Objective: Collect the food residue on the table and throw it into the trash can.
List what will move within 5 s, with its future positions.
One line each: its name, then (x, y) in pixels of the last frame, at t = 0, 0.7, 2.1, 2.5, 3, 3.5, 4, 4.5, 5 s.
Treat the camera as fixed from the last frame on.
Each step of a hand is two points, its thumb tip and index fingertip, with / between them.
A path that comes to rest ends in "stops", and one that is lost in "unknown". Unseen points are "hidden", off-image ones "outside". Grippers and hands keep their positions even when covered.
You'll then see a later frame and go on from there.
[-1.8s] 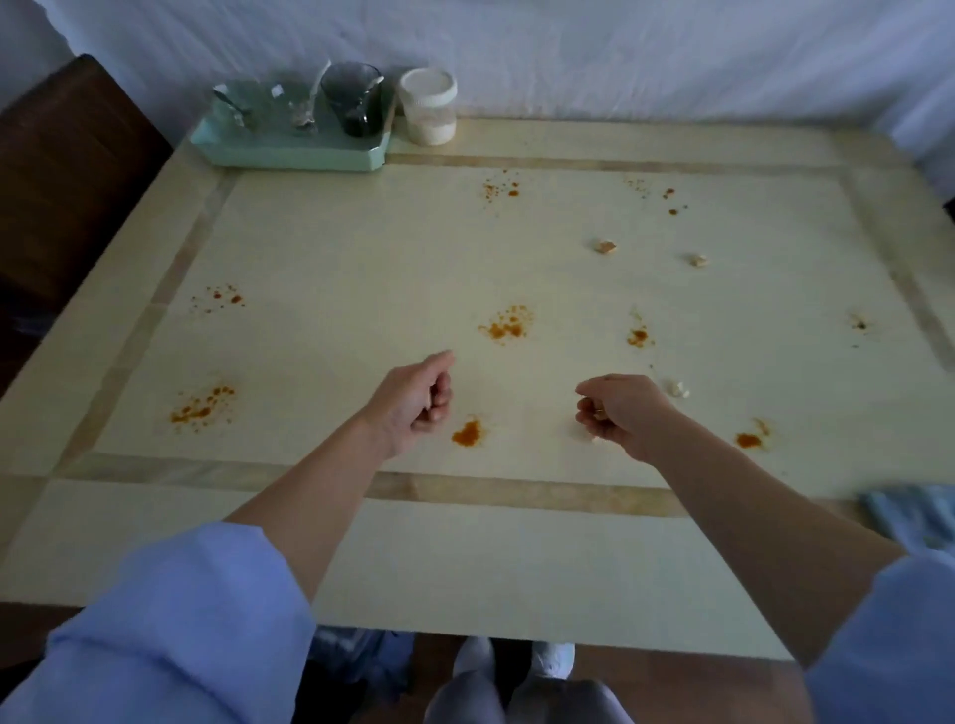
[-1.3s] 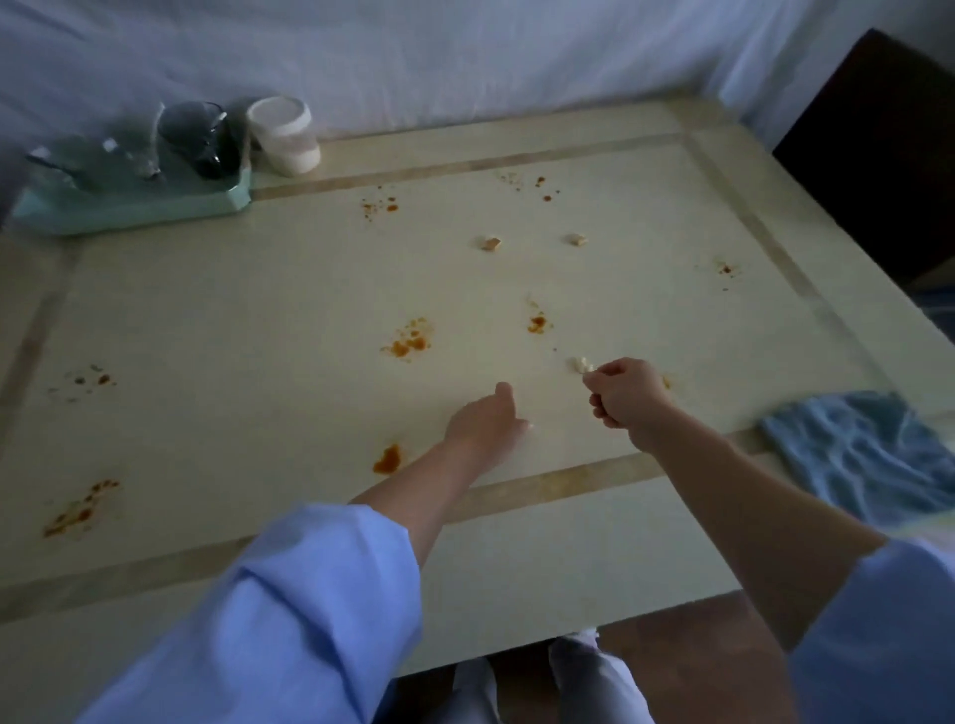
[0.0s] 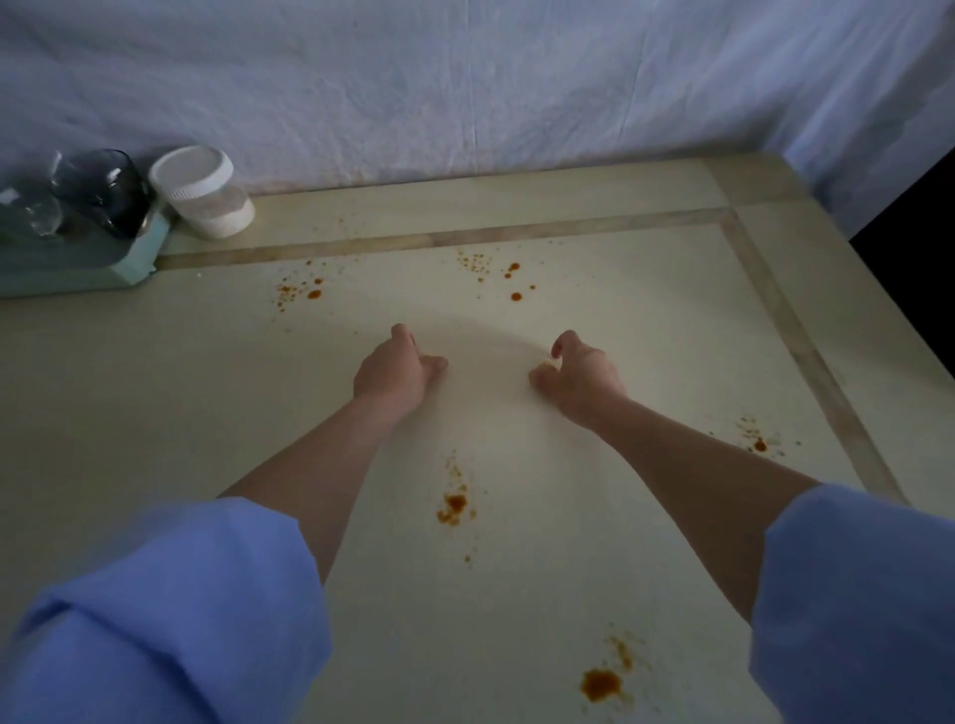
left hand: (441, 352)/(409, 346) (452, 285)/(453, 292) unknown
right hand: (538, 364)/(557, 356) (511, 311)/(501, 307) unknown

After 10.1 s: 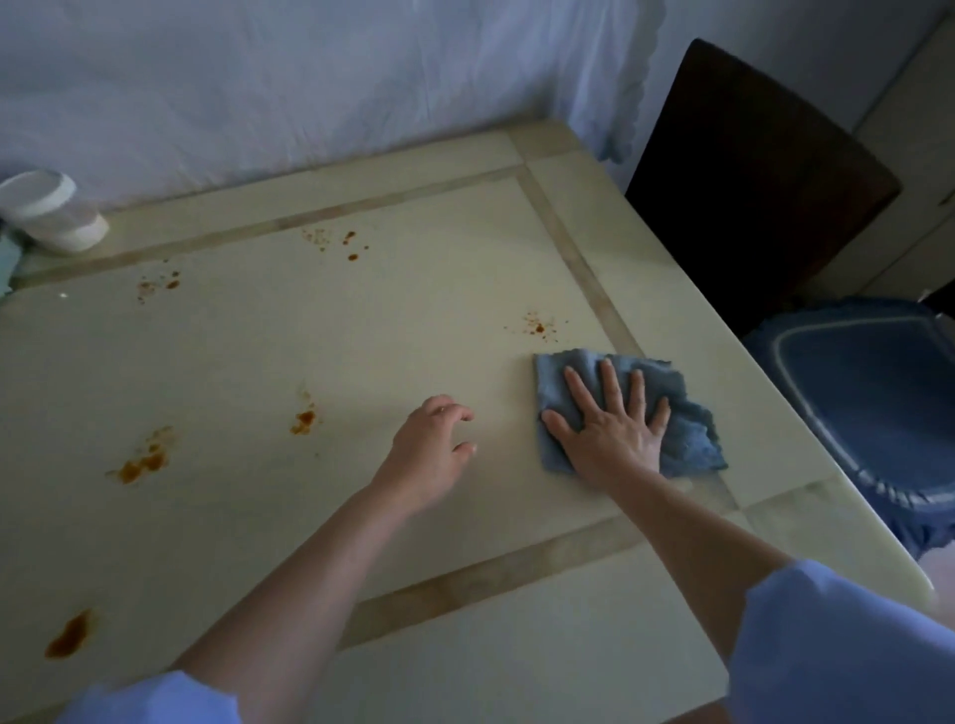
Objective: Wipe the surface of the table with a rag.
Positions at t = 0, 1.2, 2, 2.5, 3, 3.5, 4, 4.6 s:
blue cleaning rag: (624, 413) (564, 372) (655, 494) (506, 394) (544, 233) (526, 210) (342, 258) (343, 230)
left hand: (474, 445)/(471, 417) (458, 403)/(456, 369) (555, 498)/(558, 451) (417, 398)/(421, 357) (433, 317)/(420, 261) (434, 314)/(420, 255) (306, 283)/(314, 285) (281, 286)/(285, 263)
right hand: (546, 408)/(572, 363) (496, 379)/(514, 336) (588, 484)/(606, 434) (441, 405)/(453, 362) (495, 241)/(506, 217) (478, 218)/(493, 196) (296, 292)/(291, 261) (292, 242)/(305, 217)

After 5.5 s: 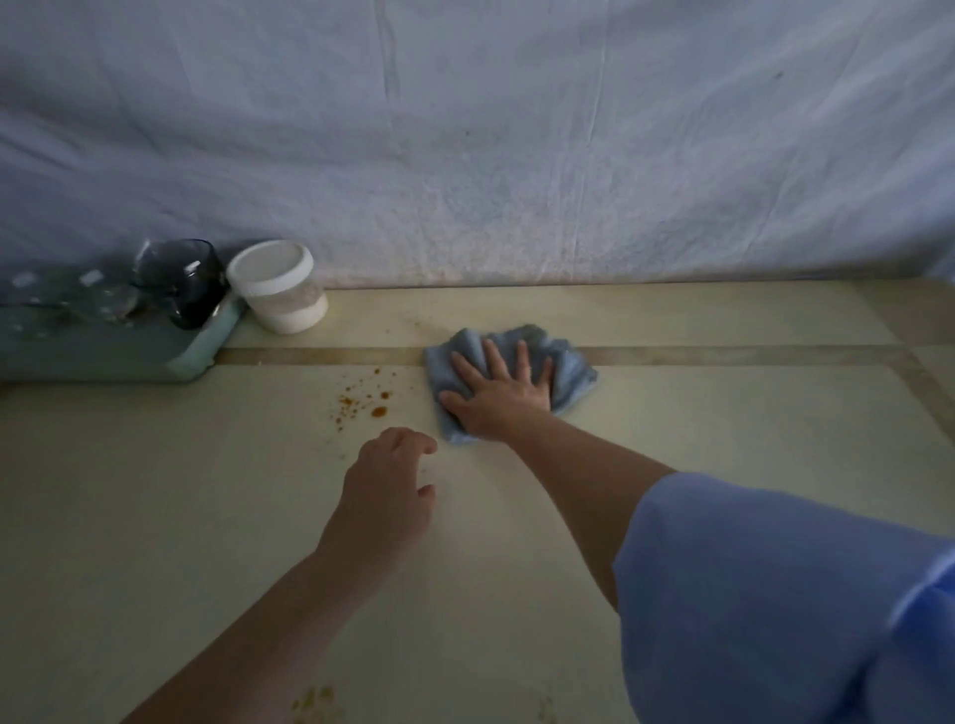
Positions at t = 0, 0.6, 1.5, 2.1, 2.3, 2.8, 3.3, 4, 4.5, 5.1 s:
blue cleaning rag: (507, 378) (785, 386) (622, 335) (376, 347) (379, 371) (387, 516) (372, 503) (328, 365) (348, 480) (562, 604)
left hand: (431, 479)/(435, 436) (678, 450)/(658, 394) (514, 408)/(515, 383) (271, 433)/(282, 407) (272, 447)/(284, 420) (250, 587)/(269, 537) (219, 562)/(242, 516) (239, 475)/(248, 423) (227, 520)/(245, 501) outside/(186, 633)
right hand: (442, 389)/(455, 350) (718, 380)/(726, 343) (561, 334)/(573, 305) (316, 358)/(327, 327) (319, 383)/(334, 345) (301, 541)/(332, 474) (280, 517)/(318, 455) (257, 378)/(285, 341) (268, 499)/(299, 443) (472, 596)/(489, 536)

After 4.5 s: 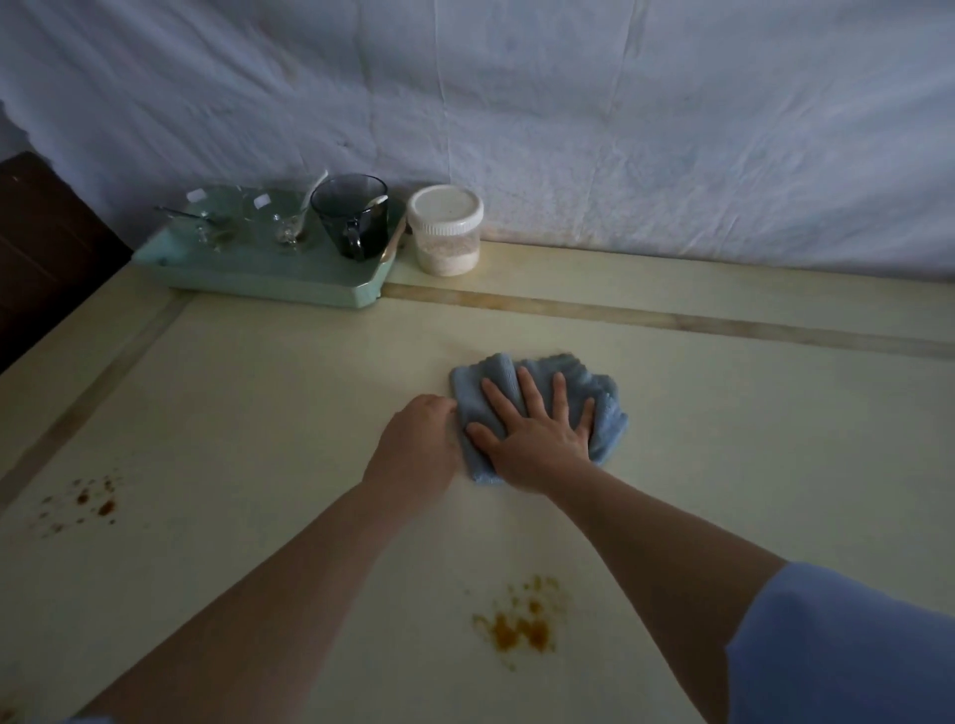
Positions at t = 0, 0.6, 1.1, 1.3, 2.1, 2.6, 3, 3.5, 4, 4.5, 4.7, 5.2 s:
blue cleaning rag: (537, 412) (762, 537) (480, 605) (683, 633) outside outside outside outside outside outside outside outside
left hand: (449, 430)/(452, 418) (427, 588)/(440, 518) (325, 682)/(349, 609) (467, 700)/(470, 599) outside/(636, 685) outside outside outside outside outside outside outside
right hand: (470, 419)/(484, 375) (679, 521)/(677, 475) (405, 621)/(411, 552) (594, 627)/(614, 553) outside/(753, 667) outside outside outside outside outside outside outside

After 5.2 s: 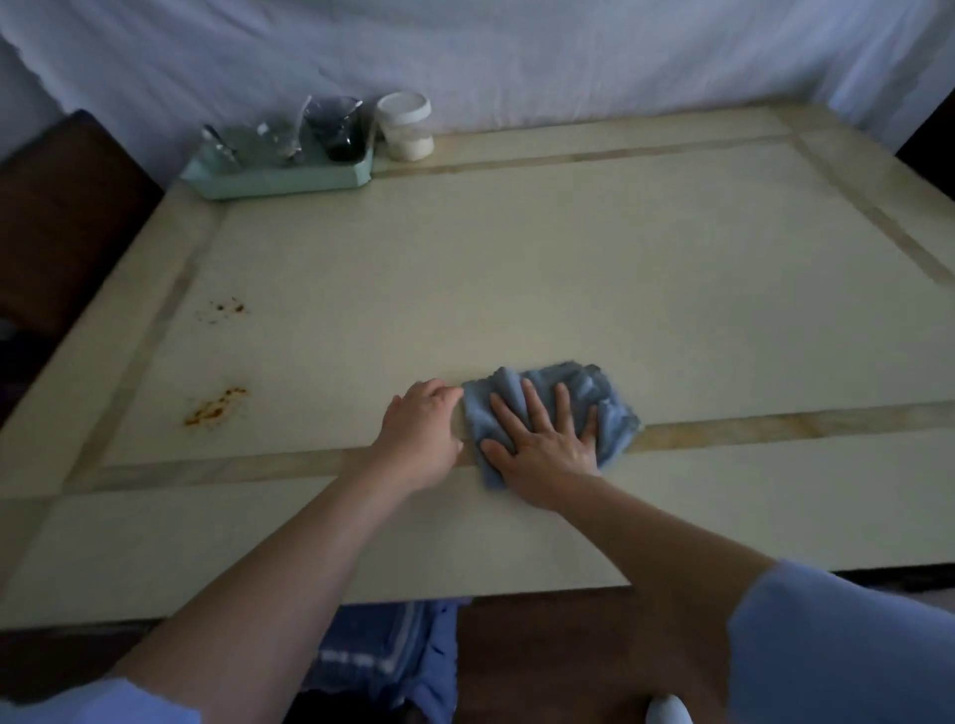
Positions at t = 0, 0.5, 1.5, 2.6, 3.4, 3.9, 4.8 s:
blue cleaning rag: (549, 418) (542, 432) (299, 499) (237, 379) (239, 391) (257, 286) (127, 464)
left hand: (463, 434)/(459, 380) (411, 454)/(413, 404) (177, 593)/(158, 497) (170, 535)/(140, 455) (138, 482)/(114, 402) (141, 477)/(123, 399) (47, 534)/(47, 470)
right hand: (484, 433)/(494, 386) (488, 453)/(491, 405) (229, 530)/(245, 474) (164, 405)/(187, 367) (170, 414)/(193, 373) (197, 302)/(218, 276) (51, 502)/(64, 456)

